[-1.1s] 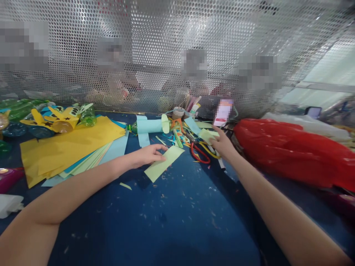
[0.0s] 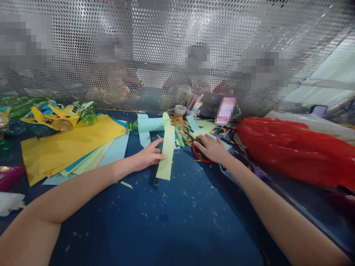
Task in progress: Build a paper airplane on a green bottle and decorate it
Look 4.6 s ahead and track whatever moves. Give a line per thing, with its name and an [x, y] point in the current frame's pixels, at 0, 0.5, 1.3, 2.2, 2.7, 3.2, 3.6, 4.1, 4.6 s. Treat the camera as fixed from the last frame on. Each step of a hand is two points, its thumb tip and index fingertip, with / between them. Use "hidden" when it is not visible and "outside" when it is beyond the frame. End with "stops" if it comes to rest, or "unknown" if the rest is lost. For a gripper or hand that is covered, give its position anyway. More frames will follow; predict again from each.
light green paper scrap: [201, 133] [190, 137] [225, 107] hidden hidden hidden hidden hidden hidden
left hand: [169, 157]/[166, 140] [170, 157]/[167, 141] [169, 157]/[167, 140] [170, 157]/[163, 136] [167, 145]/[168, 143] [167, 148]/[171, 145] [169, 152]/[174, 148] [170, 150]/[176, 152] [168, 146]/[177, 149]
right hand: [195, 143]/[194, 139] [189, 146]/[188, 147] [207, 129]/[211, 113] [180, 149]/[176, 142] [170, 162]/[168, 163] [176, 149]/[177, 154] stops

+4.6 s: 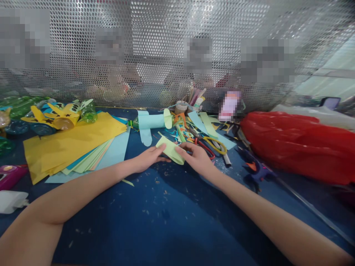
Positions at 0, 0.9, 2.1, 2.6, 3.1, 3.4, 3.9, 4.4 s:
light green paper strip: [171, 151] [174, 148] [170, 147] [169, 144] stops
left hand: [169, 143]/[178, 146] [166, 141]/[170, 145] [163, 140]/[165, 142] [162, 139]/[165, 141] stops
right hand: [176, 148]/[178, 151] [177, 147]/[183, 148] [176, 149]/[179, 148] [177, 148]/[183, 151] [181, 144]/[179, 147] [182, 143]/[178, 144] [181, 144]/[177, 146] [179, 145]/[177, 149]

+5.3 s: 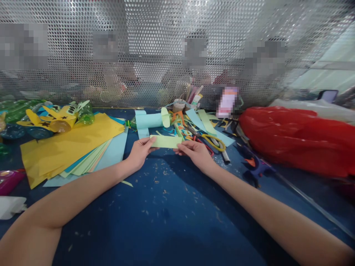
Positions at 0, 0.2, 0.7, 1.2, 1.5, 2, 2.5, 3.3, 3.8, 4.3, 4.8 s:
light green paper strip: [166, 142] [167, 142] [167, 144] [167, 142] [167, 143] [167, 143] [166, 143] [168, 156] [171, 143] [168, 165] [166, 159]
left hand: [159, 136]/[160, 139] [159, 136]/[160, 139] [160, 137]/[162, 141] [160, 137]/[161, 140] [160, 137]/[160, 138] [160, 137]/[160, 139] [159, 137]/[160, 139] [168, 147]/[166, 147] [153, 141]/[154, 141] [171, 158]/[174, 137] [167, 165]/[175, 145]
right hand: [177, 144]/[176, 147] [178, 144]/[178, 147] [180, 142]/[177, 143] [177, 144]/[176, 149] [178, 144]/[177, 150] [178, 143]/[177, 146] [178, 144]/[176, 146] [171, 159]/[167, 144] [187, 138]/[191, 135] [180, 146]/[181, 134] [198, 142]/[207, 137]

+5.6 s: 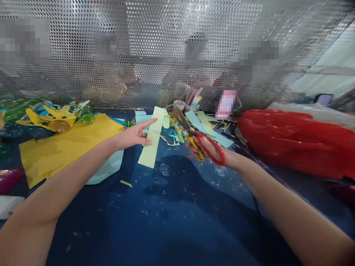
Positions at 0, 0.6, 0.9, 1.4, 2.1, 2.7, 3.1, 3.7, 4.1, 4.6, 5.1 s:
light green paper strip: [153, 137] [151, 144] [153, 149] [154, 149] [153, 150] [152, 150] [142, 160] [143, 171] [145, 179] [160, 156] [161, 152]
scissors with red and yellow handles: [196, 140] [188, 159] [186, 161] [186, 161] [185, 161] [184, 159] [203, 149] [188, 152] [201, 153] stops
short light green paper piece: hidden hidden hidden hidden hidden hidden [158, 133] [167, 142] [172, 149] [202, 129] [204, 129]
left hand: [154, 144]/[159, 119] [153, 151]/[163, 125] [154, 154]/[165, 128] [155, 156]/[166, 129] [153, 156]/[167, 131] [152, 156]/[165, 131] [150, 154]/[161, 130] unknown
right hand: [197, 135]/[189, 147] [188, 161]/[190, 173] [185, 164]/[189, 175] [185, 164]/[189, 175] [185, 164]/[193, 174] [180, 164]/[194, 172] [195, 152]/[202, 155] [187, 152]/[196, 153] [184, 141]/[186, 143] [202, 133]/[205, 129] [203, 136]/[207, 128]

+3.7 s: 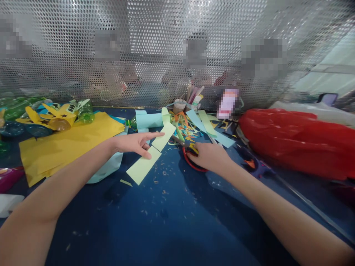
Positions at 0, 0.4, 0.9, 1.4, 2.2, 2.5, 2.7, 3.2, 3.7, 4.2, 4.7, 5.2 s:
light green paper strip: [143, 170] [145, 179] [160, 155] [161, 151] [166, 158] [169, 151] [169, 150] [169, 151] [171, 155] stops
scissors with red and yellow handles: [189, 151] [202, 152] stops
short light green paper piece: [167, 141] [173, 148] [203, 128] [205, 128] [202, 132] stops
right hand: [187, 151]/[197, 152] [185, 140]/[187, 142] [203, 132]/[206, 128] [204, 135]/[208, 127] [174, 163]/[168, 156] [173, 154]/[176, 157] [173, 153]/[178, 157] [173, 154]/[178, 157] [174, 152]/[176, 153] stops

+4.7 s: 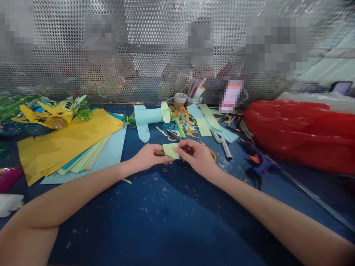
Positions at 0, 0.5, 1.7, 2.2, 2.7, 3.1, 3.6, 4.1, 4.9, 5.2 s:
light green paper strip: [171, 151] [172, 150] [172, 150] [168, 144] [168, 144] [168, 143] [174, 137] [169, 148] [165, 149] [166, 150]
left hand: [172, 160]/[175, 154] [174, 158]/[174, 157] [174, 157]/[174, 160] [172, 153]/[172, 156] [172, 152]/[172, 155] [172, 152]/[170, 156] [165, 139]/[167, 144] [171, 151]/[169, 149] [171, 152]/[164, 150] [172, 154]/[160, 154]
right hand: [174, 148]/[178, 150] [175, 146]/[177, 148] [175, 147]/[178, 149] [170, 152]/[178, 156] [171, 152]/[178, 156] [171, 151]/[175, 156] [178, 143]/[181, 148] [177, 144]/[179, 148] [174, 152]/[172, 139] [172, 157]/[172, 149]

